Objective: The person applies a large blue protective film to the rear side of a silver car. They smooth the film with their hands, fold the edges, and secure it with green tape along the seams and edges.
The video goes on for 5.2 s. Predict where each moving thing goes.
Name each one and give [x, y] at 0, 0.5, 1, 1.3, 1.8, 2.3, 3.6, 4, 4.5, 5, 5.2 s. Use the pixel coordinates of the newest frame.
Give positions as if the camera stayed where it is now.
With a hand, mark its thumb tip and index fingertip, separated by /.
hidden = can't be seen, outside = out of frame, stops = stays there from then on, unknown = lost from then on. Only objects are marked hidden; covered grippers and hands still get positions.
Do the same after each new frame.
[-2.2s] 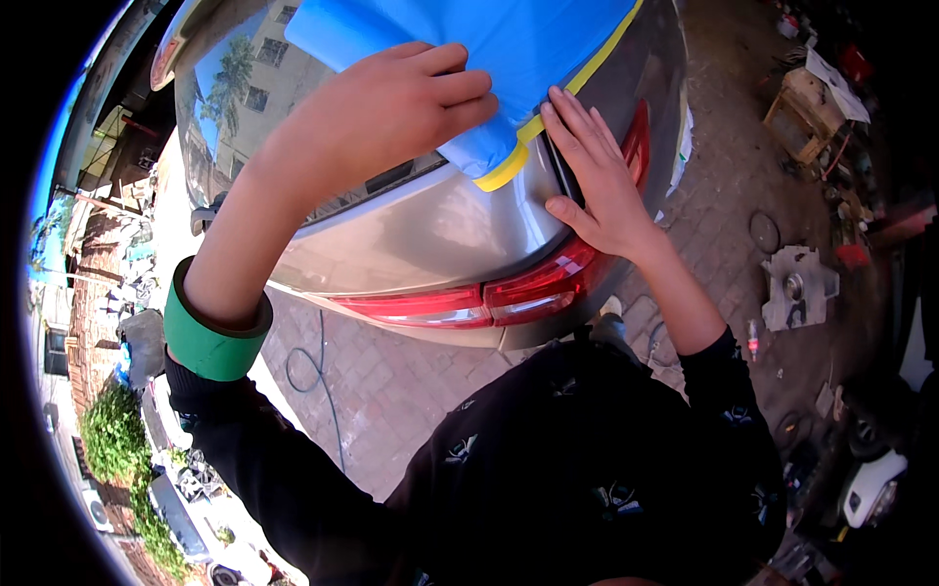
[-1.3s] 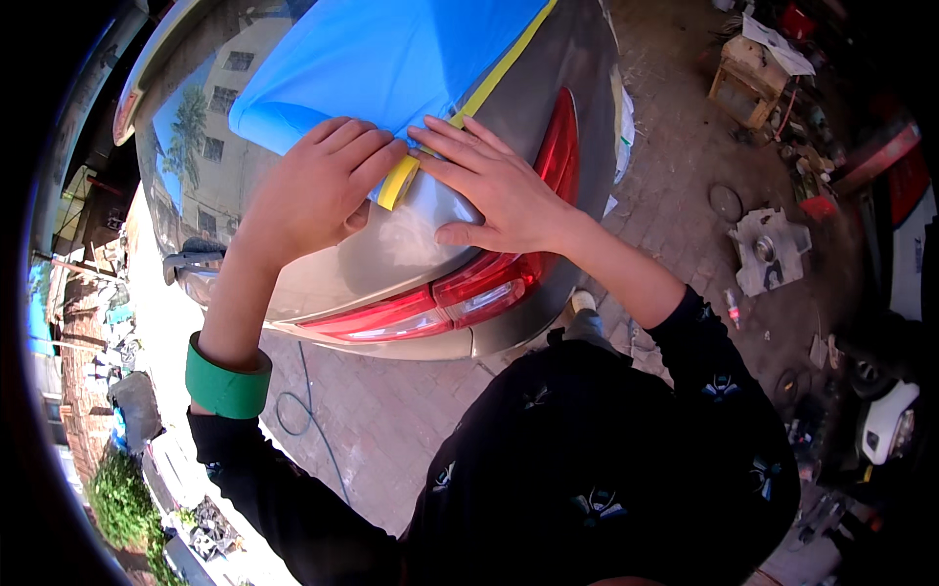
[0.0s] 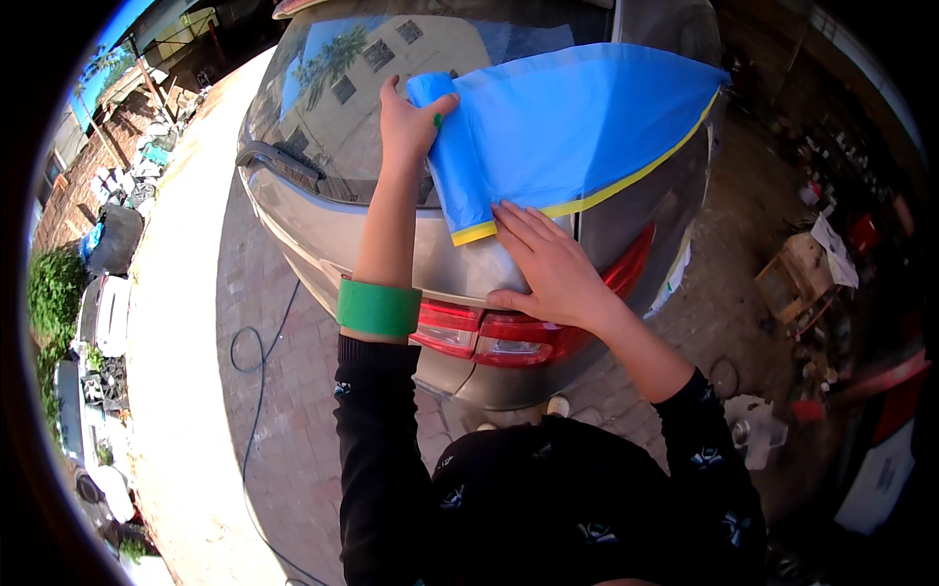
roll of blue masking film: [453, 158] [446, 159] [441, 171] [446, 174] [443, 176] [450, 169] [440, 173] [445, 175] [442, 170] [442, 176] [438, 178]
blue film sheet with yellow edge: [587, 125] [606, 121] [591, 121] [590, 122] [593, 122] [601, 123] [595, 121] stops
left hand: [454, 98]/[397, 78] [436, 95]/[423, 77] [429, 90]/[414, 88] [431, 91]/[419, 89] [434, 90]/[422, 89] [440, 85]/[432, 78] [426, 105]/[413, 97] [430, 104]/[418, 96] [431, 98]/[419, 89] [438, 113]/[366, 102] [436, 114]/[362, 110]
right hand: [492, 292]/[498, 220] [445, 82]/[437, 64] [438, 86]/[440, 82] [440, 87]/[441, 81] [438, 87]/[442, 81] [440, 83]/[439, 78] [440, 98]/[442, 88] [442, 97]/[443, 93] [441, 92]/[443, 84] [444, 82]/[442, 62] [451, 89]/[453, 67]

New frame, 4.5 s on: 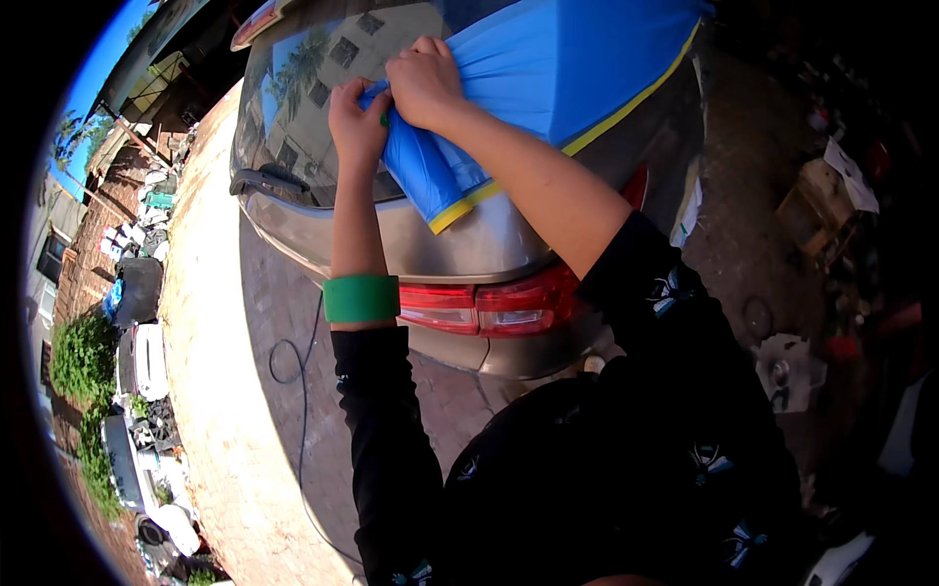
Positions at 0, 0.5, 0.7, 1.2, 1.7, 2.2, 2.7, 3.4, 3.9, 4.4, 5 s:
roll of blue masking film: [415, 158] [419, 163] [417, 165] [419, 167] [419, 165] [417, 162] [412, 160] [415, 161] [393, 170] [389, 173] [405, 166]
left hand: [387, 92]/[374, 86] [400, 104]/[330, 111] [398, 105]/[330, 119] [395, 106]/[382, 97] [399, 102]/[384, 94] [398, 95]/[383, 85] [397, 94]/[382, 83] [397, 90]/[380, 82] [379, 111]/[371, 95] [374, 113]/[371, 100] [387, 101]/[383, 92]
right hand: [398, 83]/[399, 75] [394, 74]/[386, 57] [402, 79]/[397, 58] [407, 98]/[404, 92] [408, 95]/[406, 88] [409, 91]/[404, 84] [403, 95]/[404, 88] [403, 93]/[404, 89] [392, 93]/[390, 91] [387, 95]/[387, 97] [392, 87]/[394, 89]

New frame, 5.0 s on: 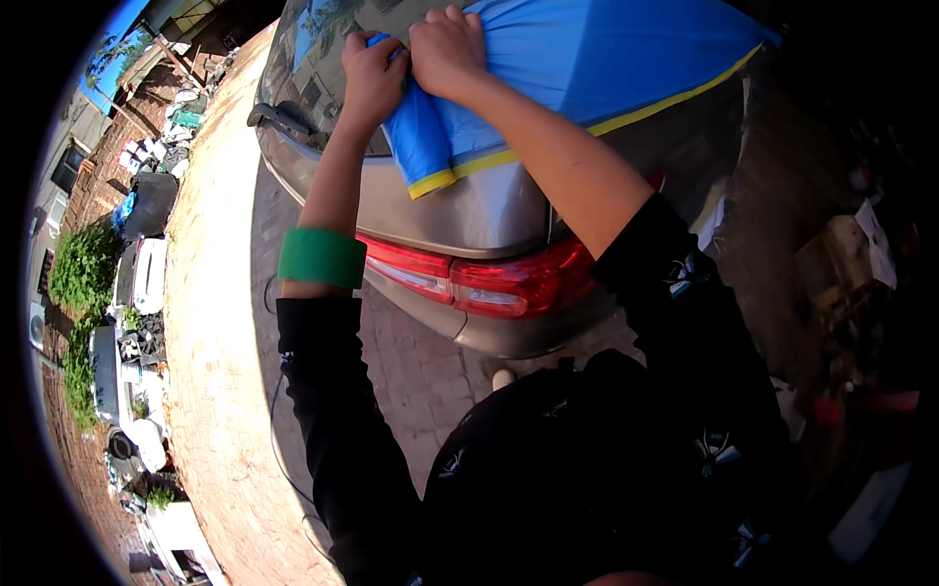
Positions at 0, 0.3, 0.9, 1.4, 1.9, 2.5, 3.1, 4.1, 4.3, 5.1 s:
blue film sheet with yellow edge: [594, 62] [584, 73] [579, 76] [596, 58] [600, 53] [598, 58] [598, 66] [599, 46] [597, 50] [589, 61]
left hand: [404, 54]/[403, 45] [403, 51]/[404, 38] [402, 47]/[398, 37] [410, 56]/[406, 47] [408, 54]/[399, 48] [409, 47]/[398, 44] [405, 55]/[332, 64] [388, 44]/[367, 56] [389, 43]/[360, 52] [394, 36]/[358, 29]
right hand: [412, 41]/[416, 43] [413, 37]/[417, 38] [409, 34]/[412, 32] [429, 42]/[416, 38] [420, 47]/[413, 40] [421, 42]/[423, 40] [418, 43]/[419, 25] [405, 41]/[411, 36] [397, 40]/[413, 44] [405, 30]/[420, 33]

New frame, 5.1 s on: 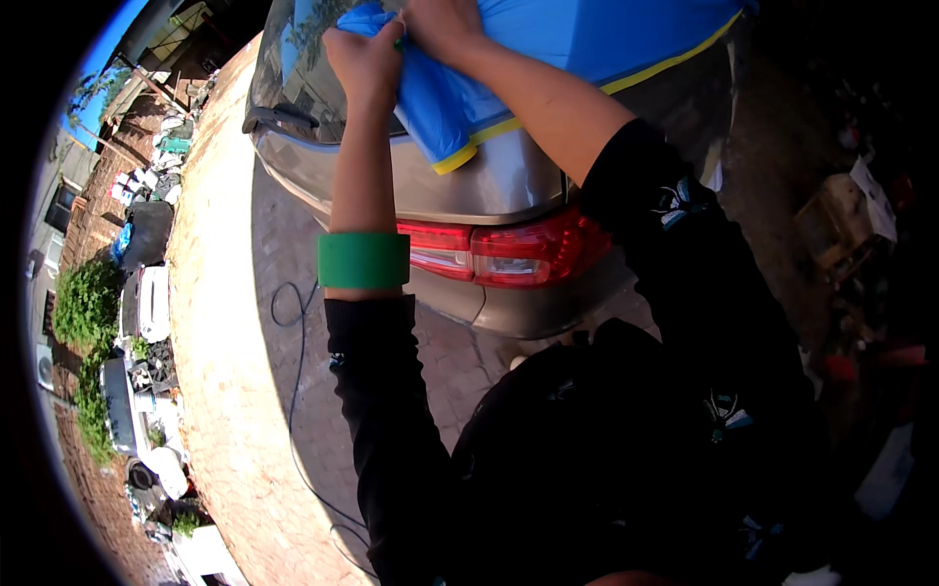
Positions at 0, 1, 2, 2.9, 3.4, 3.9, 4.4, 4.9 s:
roll of blue masking film: [421, 95] [415, 98] [412, 107] [414, 108] [410, 112] [407, 99] [407, 108] [415, 113]
blue film sheet with yellow edge: [580, 37] [607, 19] [591, 42] [580, 40] [574, 48] [567, 46] [574, 19] [571, 18]
left hand: [394, 26]/[357, 23] [410, 39]/[401, 27] [398, 44]/[389, 36] [400, 46]/[363, 26] [403, 68]/[388, 87] [401, 56]/[394, 56] [395, 66]/[384, 59] [405, 75]/[411, 55]
right hand: [400, 23]/[414, 24] [417, 39]/[418, 34] [409, 41]/[417, 37] [412, 27]/[411, 22] [405, 37]/[407, 30] [412, 28]/[411, 19] [425, 50]/[411, 53] [426, 60]/[419, 49]

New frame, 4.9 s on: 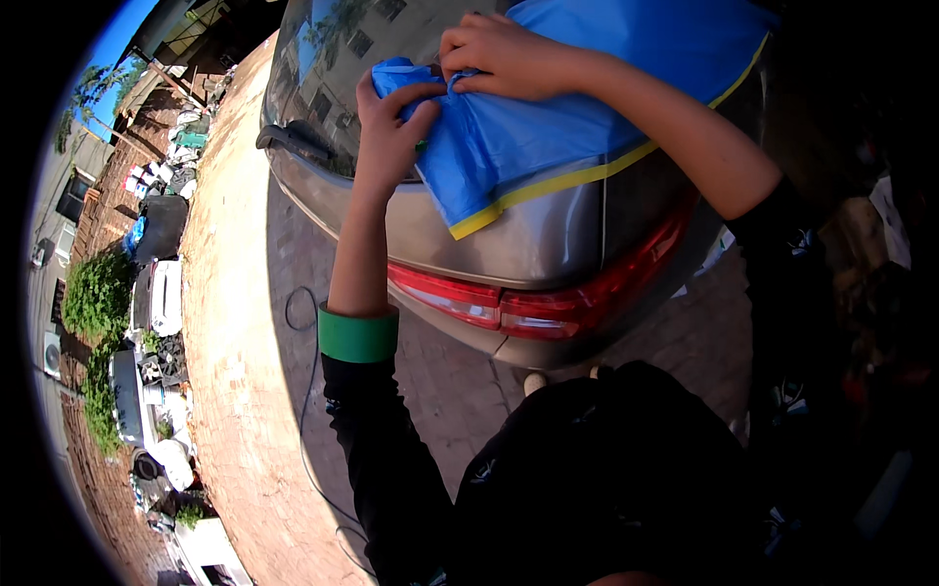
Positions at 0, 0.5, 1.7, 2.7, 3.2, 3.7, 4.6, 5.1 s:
roll of blue masking film: [440, 152] [438, 158] [429, 155] [413, 130] [415, 124] [406, 120] [406, 125] [411, 128]
blue film sheet with yellow edge: [616, 51] [618, 50] [624, 73] [647, 73] [647, 71] [640, 71] stops
left hand: [429, 109]/[436, 85] [433, 122]/[423, 97] [419, 104]/[407, 99] [433, 119]/[355, 54] [452, 111]/[435, 111] [428, 112]/[417, 113] [431, 107]/[412, 113] [448, 141]/[422, 129]
right hand: [452, 91]/[444, 77] [455, 96]/[444, 81] [481, 124]/[475, 119] [409, 131]/[423, 111] [460, 143]/[461, 104] [456, 147]/[460, 130] [458, 162]/[454, 140] [466, 163]/[473, 146]

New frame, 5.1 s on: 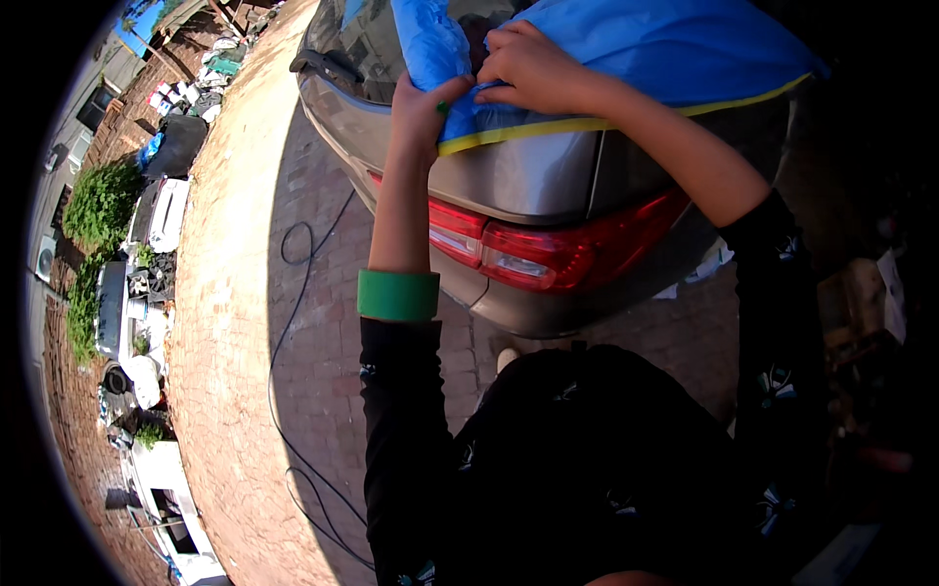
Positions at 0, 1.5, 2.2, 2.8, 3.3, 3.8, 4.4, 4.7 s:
roll of blue masking film: [439, 63] [437, 63] [430, 66] [382, 75] [387, 87] [328, 164] [604, 342] [634, 358]
blue film sheet with yellow edge: [653, 51] [645, 54] [651, 54] [654, 62] [640, 77] [609, 63] stops
left hand: [469, 80]/[449, 68] [474, 92]/[449, 82] [463, 91]/[437, 84] [444, 94]/[398, 95] [458, 100]/[399, 94] [392, 178]/[377, 160] [553, 243]/[554, 150] [564, 211]/[543, 130]
right hand: [481, 102]/[491, 90] [484, 108]/[484, 95] [486, 119]/[484, 101] [487, 117]/[489, 110] [489, 116]/[488, 109] [421, 47]/[430, 30] [597, 329]/[609, 312] [629, 338]/[639, 332]

